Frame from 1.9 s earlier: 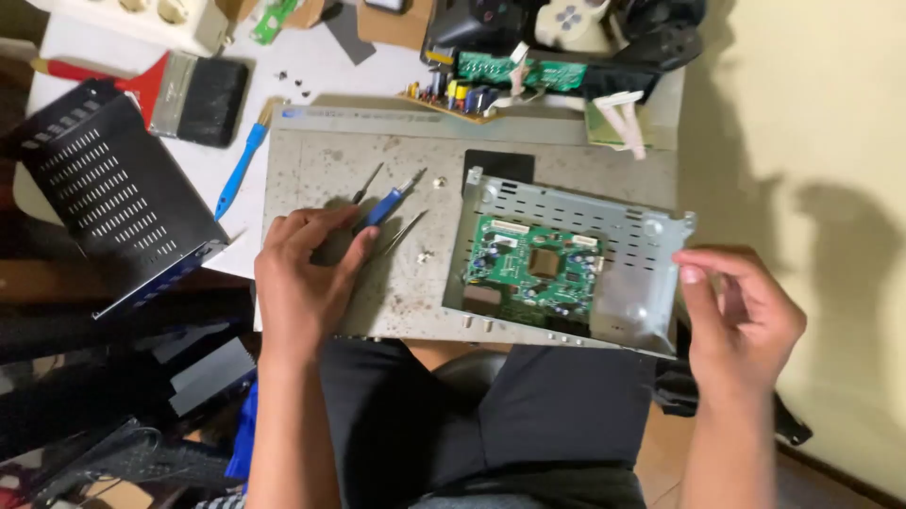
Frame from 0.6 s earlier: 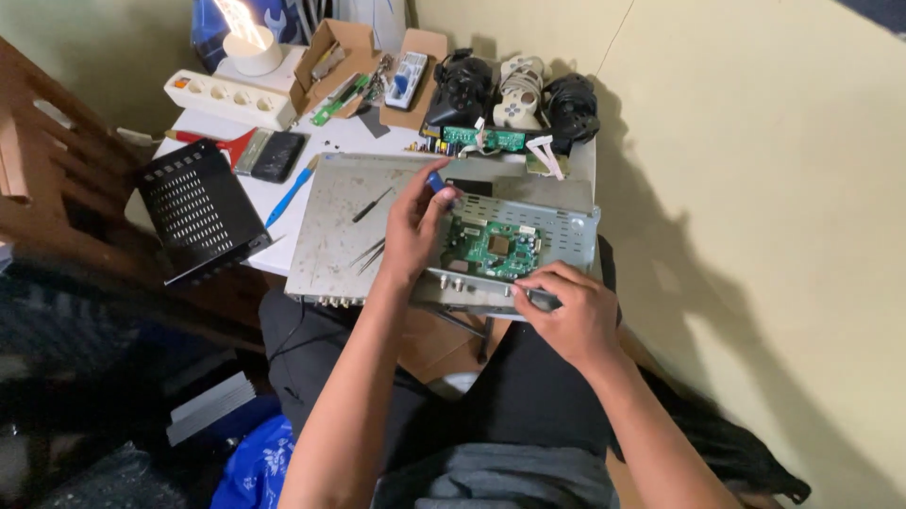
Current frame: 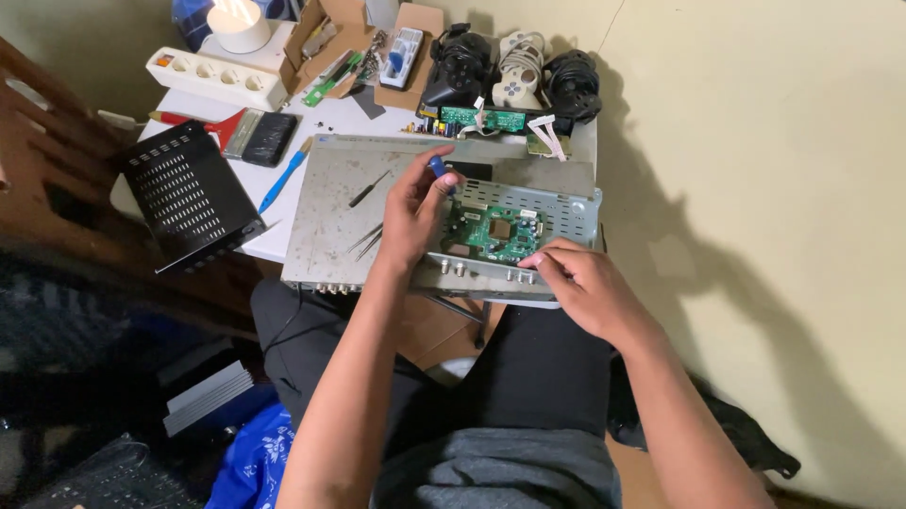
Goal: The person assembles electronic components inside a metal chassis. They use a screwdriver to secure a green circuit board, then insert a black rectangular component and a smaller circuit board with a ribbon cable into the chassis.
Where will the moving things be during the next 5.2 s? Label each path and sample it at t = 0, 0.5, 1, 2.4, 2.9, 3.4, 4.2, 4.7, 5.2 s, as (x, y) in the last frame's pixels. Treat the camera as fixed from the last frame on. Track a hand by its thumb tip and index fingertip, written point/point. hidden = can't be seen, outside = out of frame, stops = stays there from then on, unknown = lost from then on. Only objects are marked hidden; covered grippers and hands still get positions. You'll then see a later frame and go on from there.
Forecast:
blue-handled screwdriver: (440, 170) (433, 166) (437, 166) (443, 162) (444, 166) (448, 165) (460, 156) (455, 158) (441, 149)
left hand: (454, 179)/(452, 147) (448, 172)/(446, 141) (450, 176)/(445, 133) (461, 184)/(451, 185) (461, 181)/(454, 172) (459, 175)/(463, 182) (459, 180)/(463, 185) (465, 183)/(469, 184) (448, 163)/(450, 144)
right hand: (541, 261)/(526, 272) (502, 175)/(489, 172) (489, 191)/(473, 186) (427, 169)/(428, 156) (431, 167)/(435, 151) (442, 157)/(444, 143) (442, 164)/(455, 147) (446, 164)/(452, 151) (485, 146)/(493, 135)

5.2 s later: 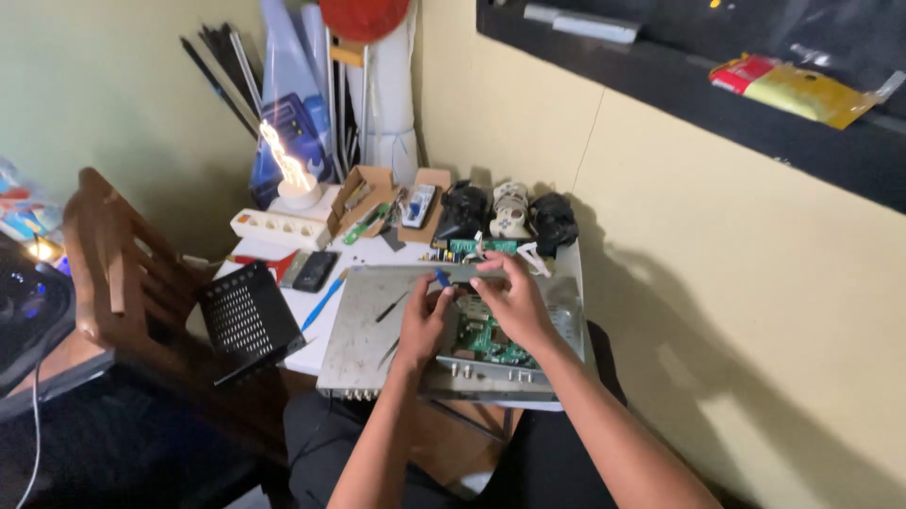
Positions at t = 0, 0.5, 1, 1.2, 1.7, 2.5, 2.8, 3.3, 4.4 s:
silver metal chassis with green circuit board: (507, 335) (507, 335) (507, 335) (507, 335) (530, 311) (514, 308) stops
blue-handled screwdriver: (443, 280) (447, 270) (478, 252) (484, 252) (481, 265) (495, 263) (511, 268) (525, 269) (526, 290)
left hand: (449, 290)/(450, 276) (456, 285)/(449, 266) (489, 270)/(481, 244) (491, 272)/(487, 249) (490, 279)/(483, 258) (504, 274)/(498, 254) (523, 280)/(520, 256) (532, 284)/(533, 259) (534, 311)/(537, 290)
right hand: (474, 275)/(480, 267) (564, 356)/(565, 346) (567, 372)/(564, 344) (574, 358)/(575, 329) (571, 324)/(565, 319) (560, 287)/(536, 293) (548, 285)/(535, 289) (549, 284)/(538, 290) (544, 290)/(540, 289)

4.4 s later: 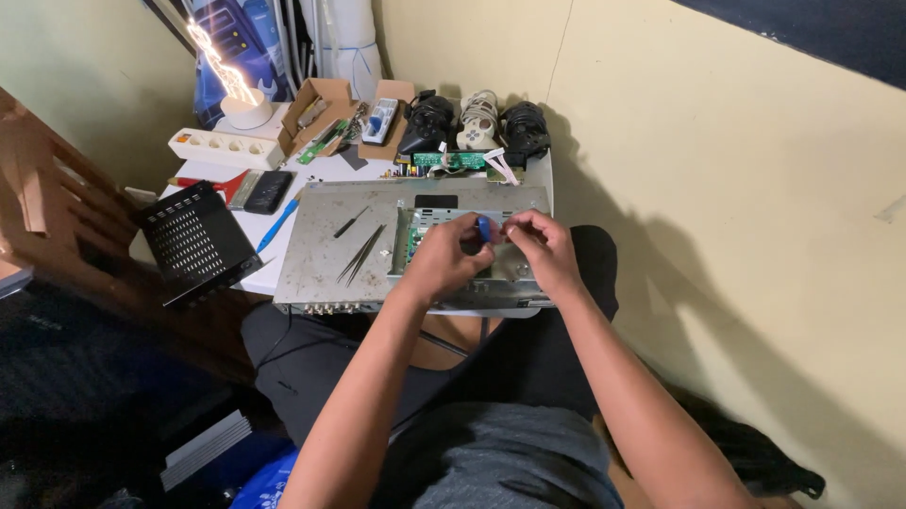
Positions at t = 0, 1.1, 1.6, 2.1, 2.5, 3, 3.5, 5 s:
blue-handled screwdriver: (484, 229) (479, 228) (488, 229) (480, 226) (481, 226) (484, 224) (480, 223) (398, 211)
left hand: (492, 251)/(496, 228) (482, 239)/(486, 243) (487, 246)/(485, 253) (487, 248)/(485, 253) (490, 251)/(483, 256) (493, 249)/(486, 254) (493, 243)/(488, 220) (413, 218)/(425, 210)
right hand: (506, 229)/(501, 229) (471, 237)/(477, 225) (471, 230)/(489, 232) (471, 224)/(481, 229) (477, 221)/(480, 226) (473, 225)/(486, 232) (475, 230)/(482, 224) (524, 213)/(527, 204)

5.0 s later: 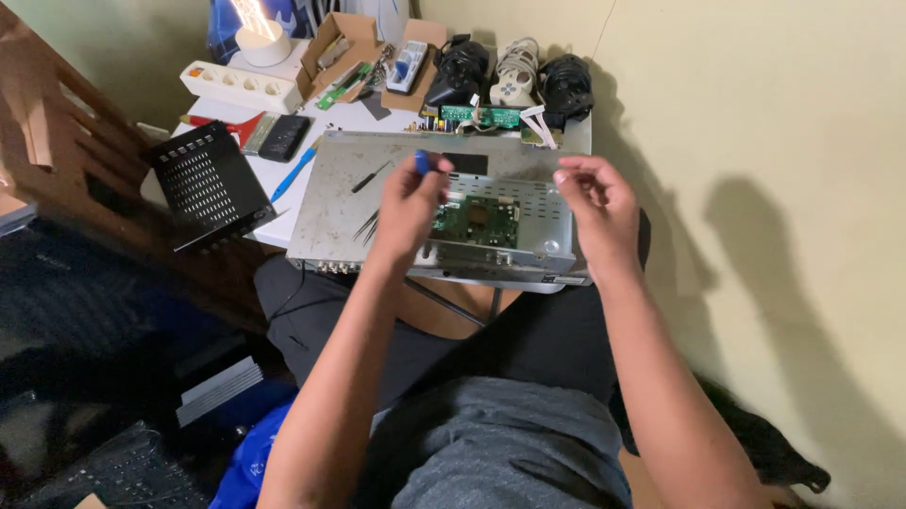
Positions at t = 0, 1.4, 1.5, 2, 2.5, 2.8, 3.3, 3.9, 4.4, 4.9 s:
silver metal chassis with green circuit board: (498, 222) (507, 182) (508, 183) (503, 188) (501, 184) (501, 183) (498, 181) (496, 184) (494, 207) (571, 259)
blue-handled screwdriver: (422, 164) (404, 192) (404, 194) (405, 196) (404, 197) (405, 197) (402, 198) (402, 201) (407, 211) (488, 295)
left hand: (437, 173)/(451, 165) (424, 192)/(424, 183) (426, 196)/(426, 185) (445, 212)/(434, 187) (447, 211)/(431, 183) (445, 210)/(429, 182) (441, 209)/(426, 183) (442, 211)/(427, 185) (446, 214)/(413, 177) (515, 311)/(486, 239)
right hand: (557, 175)/(561, 165) (530, 202)/(571, 155) (526, 201)/(577, 150) (497, 185)/(557, 156) (497, 191)/(560, 157) (497, 193)/(564, 155) (494, 184)/(564, 152) (490, 184)/(568, 156) (559, 223)/(573, 192) (641, 257)/(630, 231)

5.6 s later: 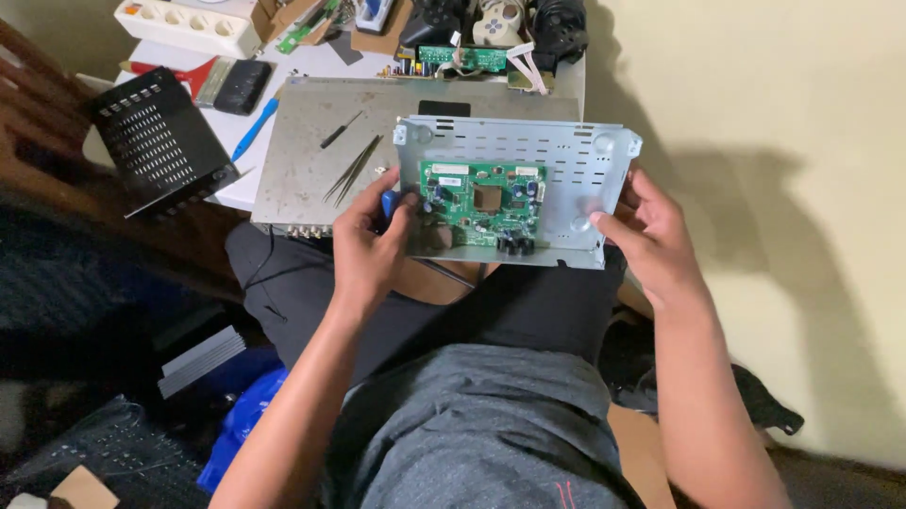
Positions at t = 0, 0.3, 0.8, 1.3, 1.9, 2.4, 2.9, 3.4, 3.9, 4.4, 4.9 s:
silver metal chassis with green circuit board: (511, 192) (498, 198) (513, 196) (524, 196) (528, 198) (520, 185) (501, 190) (498, 187) (500, 189) (495, 188) (493, 193)
blue-handled screwdriver: (389, 204) (380, 206) (407, 179) (322, 149) (318, 170) stops
left hand: (414, 203)/(401, 168) (403, 201)/(397, 173) (423, 184)/(421, 168) (321, 164)/(316, 147) (381, 180)/(382, 176) (381, 166)/(385, 153) (522, 262)/(532, 257) (529, 259)/(537, 253) (527, 257)/(536, 249) (534, 257)/(535, 248) (524, 264)/(532, 262)
right hand: (588, 219)/(601, 161) (579, 216)/(595, 168) (594, 194)/(596, 175) (597, 187)/(602, 174) (601, 184)/(607, 178) (607, 183)/(603, 165) (578, 206)/(569, 189) (563, 208)/(559, 188) (567, 204)/(560, 189) (564, 204)/(556, 190) (560, 212)/(548, 220)

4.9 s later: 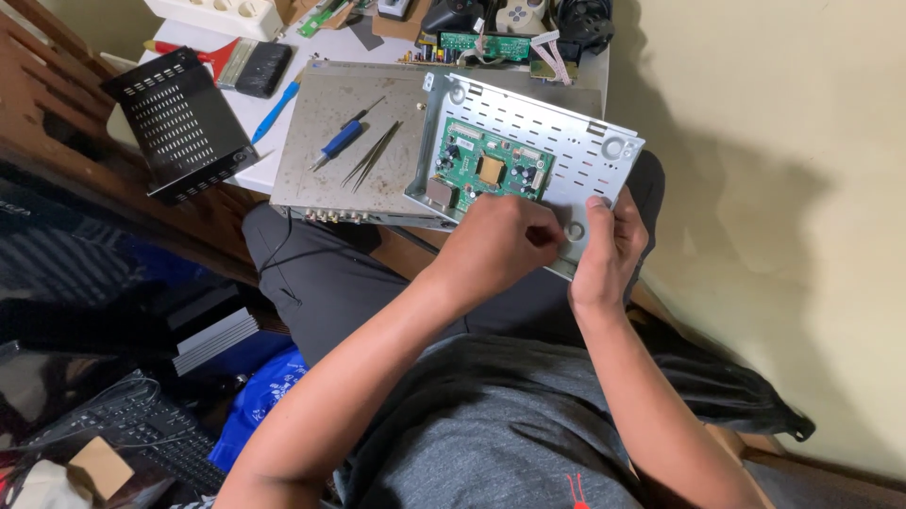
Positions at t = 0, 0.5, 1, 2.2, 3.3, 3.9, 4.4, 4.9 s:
silver metal chassis with green circuit board: (522, 170) (522, 170) (513, 174) (507, 189) (491, 166) (464, 187) (459, 198) (451, 208)
left hand: (548, 244)/(556, 242) (549, 238)/(549, 242) (539, 241)/(531, 251) (524, 249)/(526, 258) (507, 195)/(516, 183) (496, 178)/(507, 173) (505, 189)/(504, 196) (507, 203)/(505, 205)
right hand: (591, 192)/(577, 199) (591, 199)/(581, 182) (575, 203)/(580, 177) (582, 213)/(576, 191) (561, 170)/(556, 157) (538, 217)/(530, 204) (541, 227)/(534, 208) (542, 229)/(537, 214)

